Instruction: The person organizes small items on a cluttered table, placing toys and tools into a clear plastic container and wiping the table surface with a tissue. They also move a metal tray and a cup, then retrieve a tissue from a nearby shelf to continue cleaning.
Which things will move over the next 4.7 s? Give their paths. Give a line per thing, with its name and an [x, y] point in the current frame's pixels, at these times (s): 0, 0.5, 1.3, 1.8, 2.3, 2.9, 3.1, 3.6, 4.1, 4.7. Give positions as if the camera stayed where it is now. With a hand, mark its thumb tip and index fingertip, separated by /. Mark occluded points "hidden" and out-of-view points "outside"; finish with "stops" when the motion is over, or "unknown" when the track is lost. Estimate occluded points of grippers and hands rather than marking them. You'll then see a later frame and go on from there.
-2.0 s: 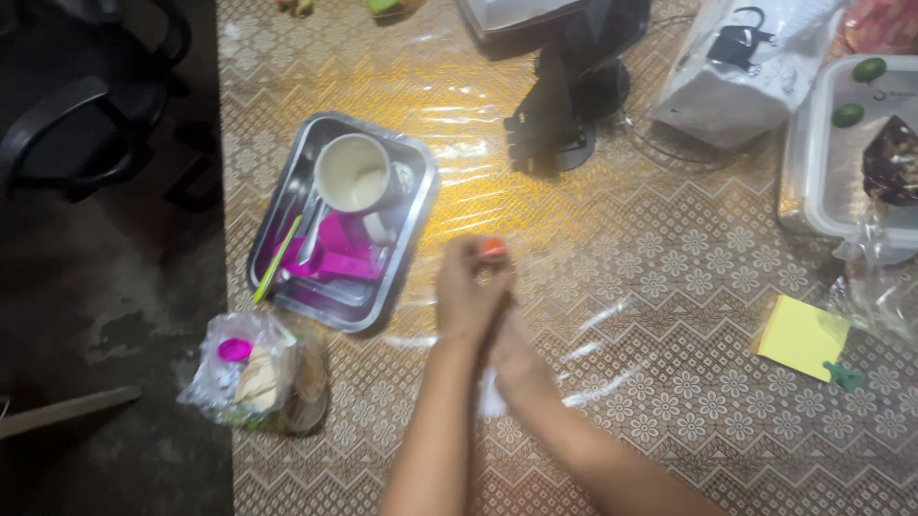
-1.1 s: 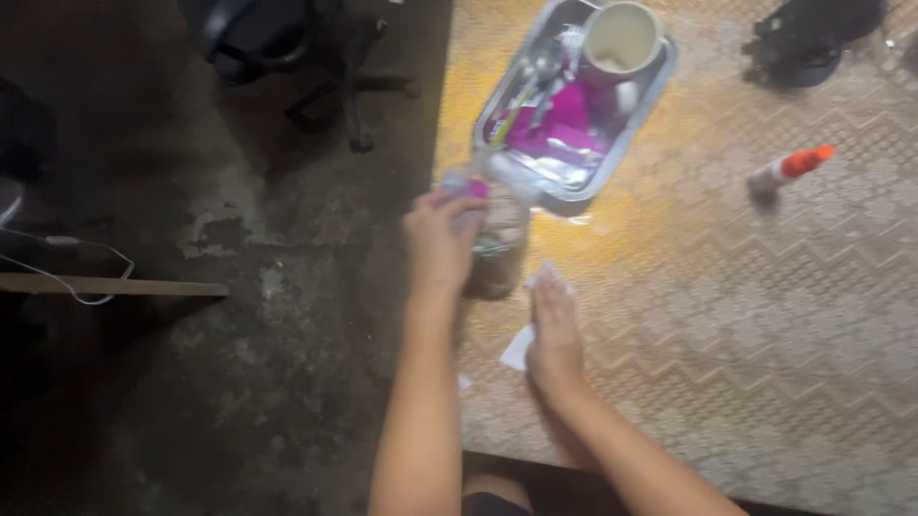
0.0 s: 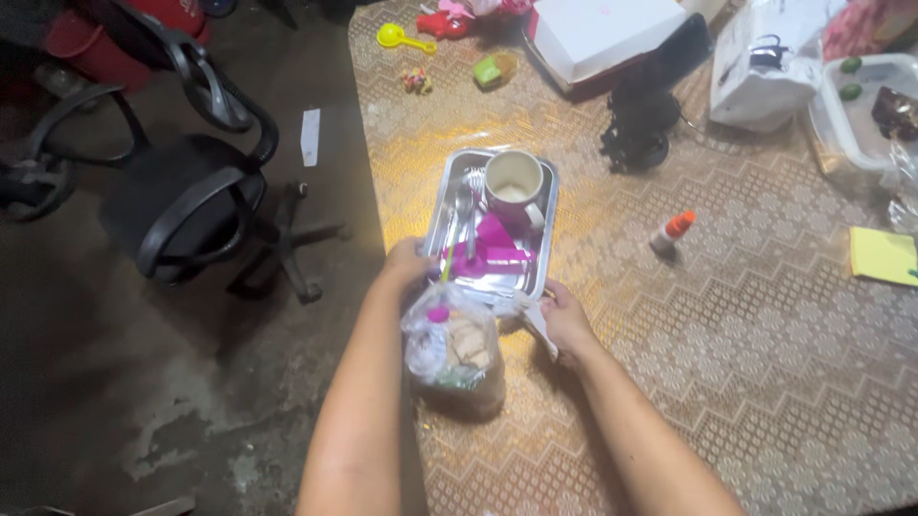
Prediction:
metal tray with mug and utensils: [492, 232] [491, 208] [513, 203] [476, 150] stops
clear plastic bag of trash: [453, 351] [453, 351] [453, 351] [484, 264] [373, 191] [353, 208] [347, 223] [398, 234] [381, 248] [402, 223]
white tissue: [536, 322] [540, 305] [624, 384] [515, 348] [525, 238] [441, 230] [512, 244] [492, 244] [456, 246] [428, 257]
left hand: [436, 260]/[429, 246] [446, 255]/[440, 239] [498, 289]/[507, 251] [463, 251]/[474, 243] [352, 199]/[350, 192] [336, 208]/[337, 201] [333, 213]/[340, 207] [388, 237]/[393, 226] [392, 262]/[400, 245] [414, 251]/[420, 218]
right hand: [540, 303]/[534, 281] [555, 283]/[554, 262] [652, 390]/[676, 352] [536, 340]/[571, 317] [543, 228]/[574, 207] [458, 208]/[459, 201] [551, 225]/[543, 218] [504, 245]/[507, 217] [470, 253]/[470, 219] [437, 246]/[433, 225]

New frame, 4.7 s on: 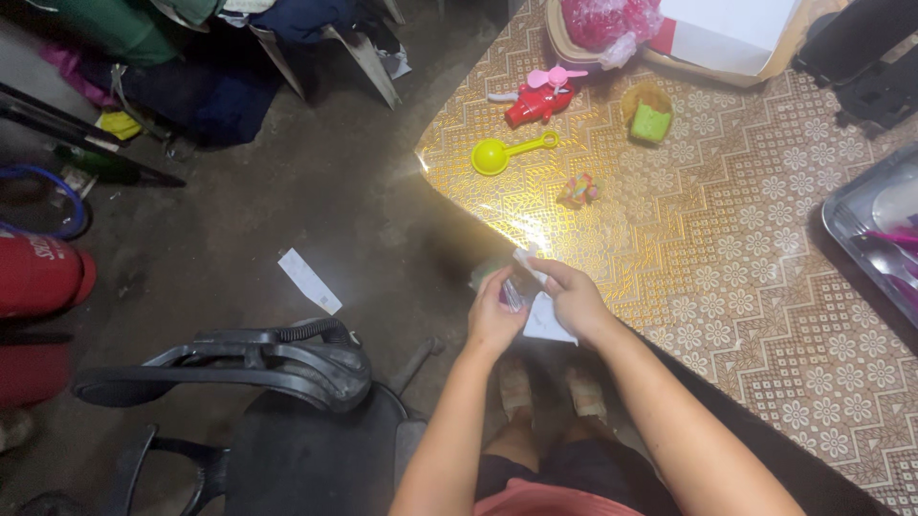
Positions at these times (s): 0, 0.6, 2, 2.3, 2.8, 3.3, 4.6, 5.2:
clear plastic bag of trash: [502, 284] [471, 255] [501, 267] [527, 239] [689, 217] [634, 264] [590, 269] [590, 269]
white tissue: [544, 304] [684, 241] [616, 249] [635, 247] [664, 278] [765, 305] [680, 293] [715, 255]
small multicolored clump: [578, 191] [578, 191] [616, 193] [638, 182] [700, 196] [659, 227] [659, 227] hidden
red toy with yellow and pink scoops: [535, 110] [535, 110] [535, 110] [535, 110] [535, 110] [535, 110] [553, 130] outside
left hand: [526, 306]/[510, 265] [460, 278]/[468, 231] [477, 288]/[497, 237] [511, 264]/[526, 201] [646, 248]/[672, 185] [576, 256]/[589, 219] [532, 165]/[532, 113] [885, 339]/[885, 280]
right hand: [548, 288]/[528, 265] [701, 223]/[695, 199] [611, 203]/[627, 178] [622, 205]/[625, 186] [666, 222]/[688, 196] [829, 261]/[825, 261] [727, 269]/[730, 261] outside

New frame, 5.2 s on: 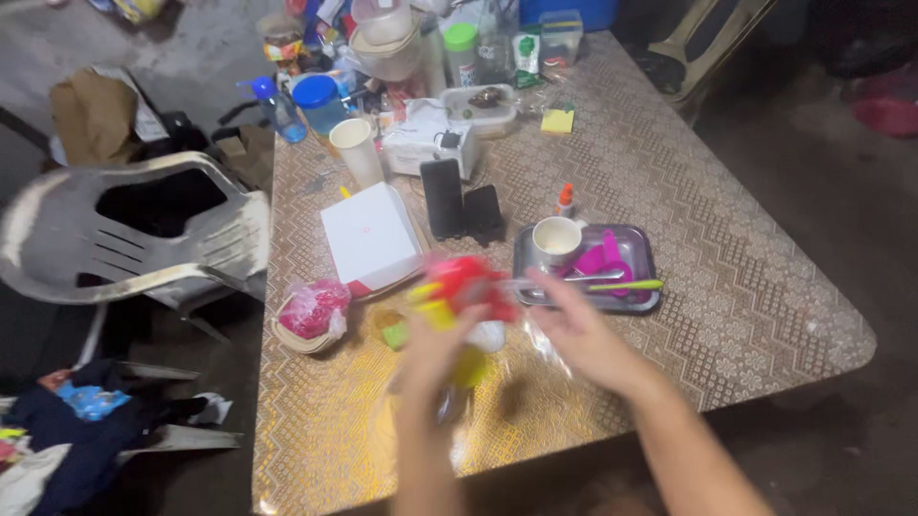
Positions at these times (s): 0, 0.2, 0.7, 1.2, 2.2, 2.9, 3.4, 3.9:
red toy with yellow and pink scoops: [462, 298] [666, 268] outside outside outside outside [580, 38] outside
left hand: [481, 313]/[463, 294] [657, 278]/[644, 268] outside outside outside outside [564, 25]/[550, 33] [638, 8]/[611, 18]
right hand: [534, 315]/[529, 278] [678, 287]/[680, 258] outside outside [804, 15]/[790, 17] [608, 14]/[599, 9] [582, 41]/[572, 35] outside

